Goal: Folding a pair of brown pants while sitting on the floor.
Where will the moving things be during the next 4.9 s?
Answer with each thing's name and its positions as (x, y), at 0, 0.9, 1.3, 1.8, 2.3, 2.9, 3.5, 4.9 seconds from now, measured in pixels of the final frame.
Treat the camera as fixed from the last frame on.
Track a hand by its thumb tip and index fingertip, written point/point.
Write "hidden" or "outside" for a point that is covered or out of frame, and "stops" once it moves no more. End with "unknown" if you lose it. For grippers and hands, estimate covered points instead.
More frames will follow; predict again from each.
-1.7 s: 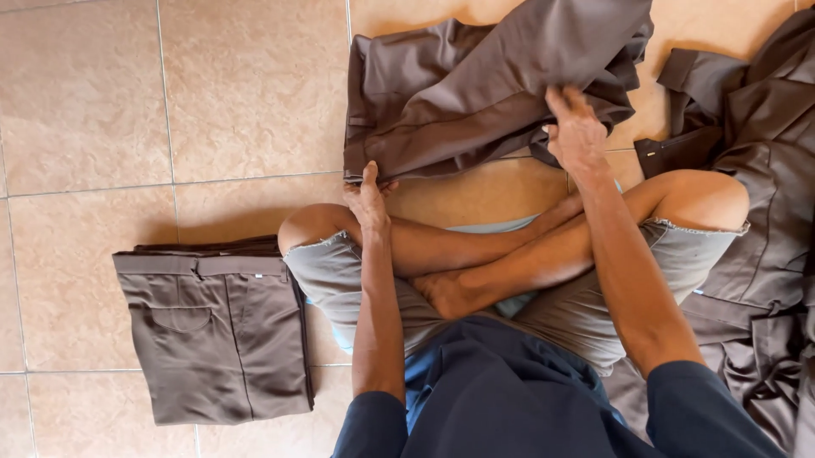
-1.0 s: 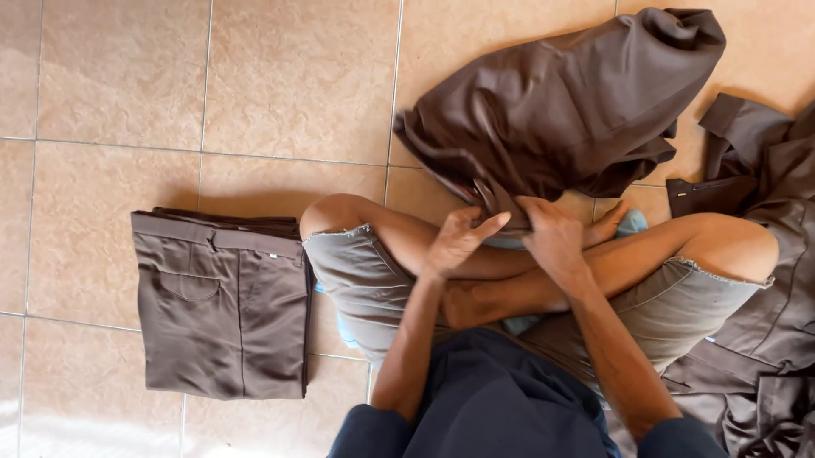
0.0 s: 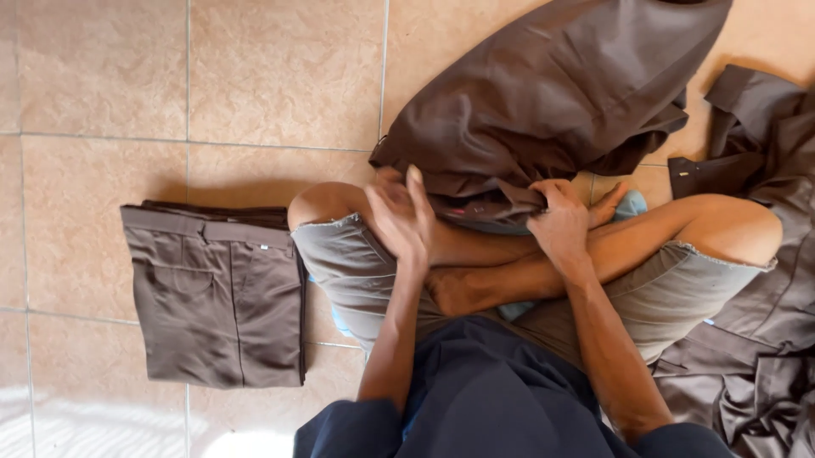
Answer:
brown pants: (548, 108) (505, 102) (478, 105) (468, 105) (474, 106) (470, 103) (465, 110) (460, 114)
left hand: (418, 175)/(397, 179) (327, 147)/(345, 145) (295, 146)/(309, 127) (289, 138)/(301, 133) (288, 133)/(303, 132) (296, 123)/(320, 119) (284, 135)/(297, 138) (272, 129)/(288, 123)
right hand: (535, 213)/(528, 190) (592, 141)/(609, 85) (573, 140)/(580, 109) (610, 133)/(610, 121) (593, 142)/(587, 131) (564, 141)/(561, 119) (563, 160)/(564, 150) (521, 163)/(539, 151)

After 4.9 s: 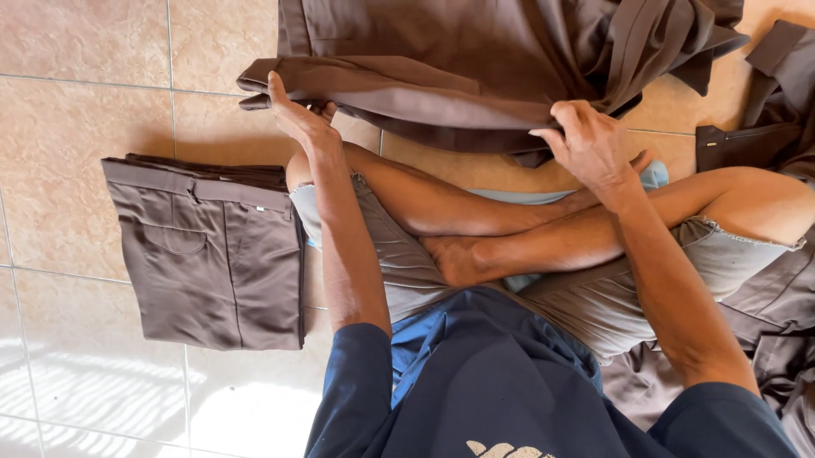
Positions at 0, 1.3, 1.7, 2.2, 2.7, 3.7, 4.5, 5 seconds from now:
brown pants: (478, 64) (481, 53) (479, 51) (486, 50) (443, 84) (481, 69) (445, 79) (452, 54)
left hand: (264, 78)/(282, 72) (265, 92)/(278, 86) (269, 93)/(286, 87) (504, 114)/(508, 64) (319, 46)/(326, 12) (430, 121)/(429, 92) (428, 46)/(420, 41) (371, 41)/(339, 7)
right hand: (542, 123)/(564, 109) (589, 98)/(586, 100) (602, 79)/(602, 83) (527, 83)/(530, 83) (521, 103)/(520, 72) (548, 116)/(572, 98) (614, 113)/(624, 105) (600, 96)/(632, 65)

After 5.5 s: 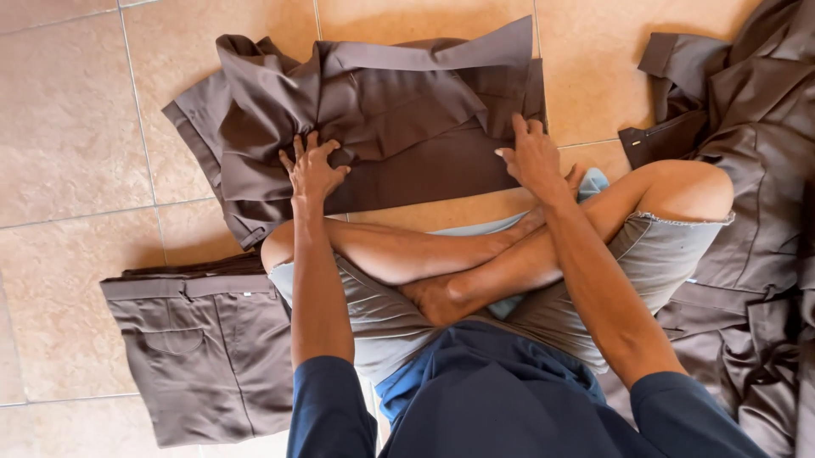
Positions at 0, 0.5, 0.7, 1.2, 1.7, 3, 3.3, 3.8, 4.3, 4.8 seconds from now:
brown pants: (369, 127) (362, 115) (362, 122) (368, 140) (369, 132) (371, 134) (396, 131) (374, 135) (373, 127) (371, 128)
left hand: (346, 172)/(339, 147) (342, 157)/(342, 153) (333, 163)/(336, 163) (365, 202)/(355, 196) (383, 187)/(385, 186) (404, 202)/(398, 202) (380, 182)/(364, 160) (371, 183)/(316, 167) (397, 191)/(392, 173) (400, 193)/(401, 185)
right hand: (504, 155)/(510, 125) (500, 124)/(494, 109) (519, 116)/(511, 101) (528, 136)/(548, 129) (550, 112)/(560, 125) (572, 119)/(580, 112) (599, 114)/(604, 109) (572, 107)/(582, 120) (579, 104)/(585, 124) (581, 117)/(585, 121)

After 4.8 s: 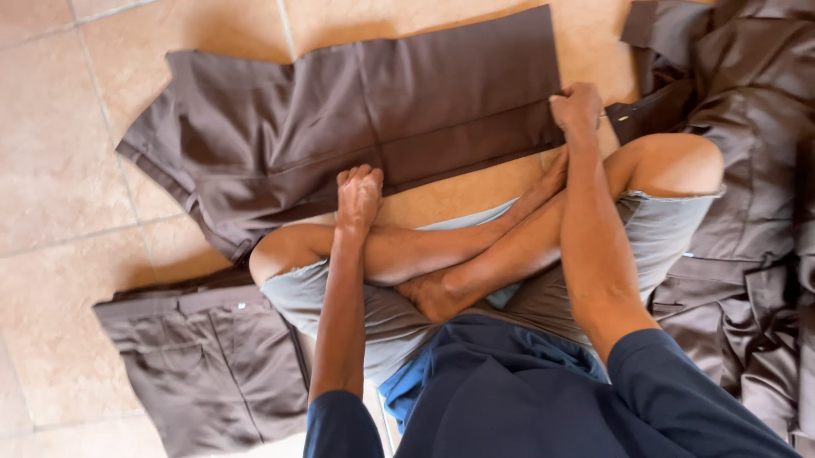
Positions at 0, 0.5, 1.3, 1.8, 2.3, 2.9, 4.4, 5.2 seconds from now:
brown pants: (344, 125) (348, 123) (352, 126) (347, 123) (358, 131) (287, 145) (373, 117) (374, 99)
left hand: (379, 188)/(379, 181) (376, 182)/(382, 179) (397, 184)/(379, 147) (396, 185)/(371, 151) (398, 190)/(397, 193) (450, 208)/(453, 188) (392, 159)/(358, 136) (435, 167)/(425, 138)
right hand: (557, 96)/(561, 100) (560, 87)/(565, 97) (491, 123)/(487, 92) (563, 103)/(587, 92) (577, 83)/(581, 77) (378, 55)/(360, 37) (482, 134)/(500, 90) (497, 50)/(522, 19)

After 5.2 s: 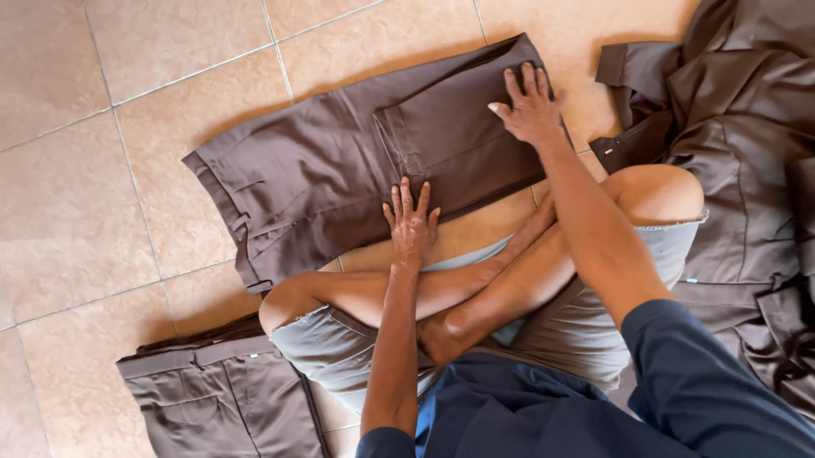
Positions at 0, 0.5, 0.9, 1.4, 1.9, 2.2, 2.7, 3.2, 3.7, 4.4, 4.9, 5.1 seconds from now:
brown pants: (376, 153) (380, 161) (377, 164) (366, 165) (369, 166) (375, 158) (371, 162) (370, 166) (383, 172) (314, 176) (335, 165) (367, 152)
left hand: (437, 210)/(425, 184) (419, 216)/(415, 187) (365, 222)/(331, 203) (334, 215)/(298, 199) (342, 211)/(318, 201) (419, 198)/(398, 193) (386, 202)/(379, 199) (382, 208)/(378, 206) (403, 221)/(399, 206) (400, 230)/(404, 225) (415, 216)/(404, 217) (393, 212)/(398, 211)
right hand: (487, 102)/(507, 72) (539, 106)/(556, 110) (532, 132)/(548, 135) (524, 137)/(541, 142) (537, 128)/(548, 127) (536, 119)/(560, 93) (526, 122)/(549, 107) (534, 125)/(548, 128) (553, 74)/(566, 74) (299, 202)/(298, 191) (409, 174)/(425, 166) (452, 141)/(469, 131)

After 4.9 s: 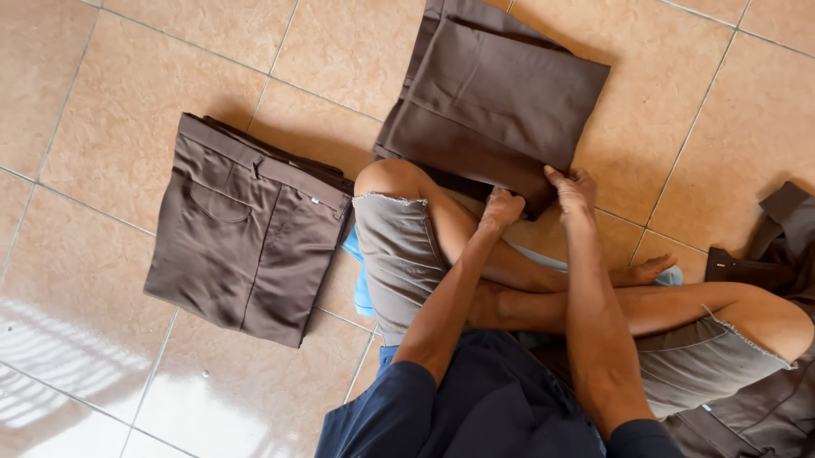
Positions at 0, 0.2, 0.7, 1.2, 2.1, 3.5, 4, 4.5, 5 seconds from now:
brown pants: (494, 108) (539, 120) (568, 127) (561, 123) (585, 90) (604, 114) (598, 117) (615, 134) (618, 141)
left hand: (520, 203)/(507, 197) (520, 188)/(523, 189) (509, 161)/(493, 129) (505, 160)/(491, 127) (596, 89)/(623, 56) (495, 154)/(487, 150) (492, 150)/(482, 147) (549, 232)/(541, 231) (499, 115)/(490, 115)
right hand: (549, 166)/(564, 169) (608, 167)/(629, 170) (602, 128)/(630, 116) (624, 104)/(658, 81) (695, 21)/(655, 5) (649, 187)/(663, 193) (667, 194)/(674, 200) (713, 161)/(756, 147) (626, 182)/(666, 165)

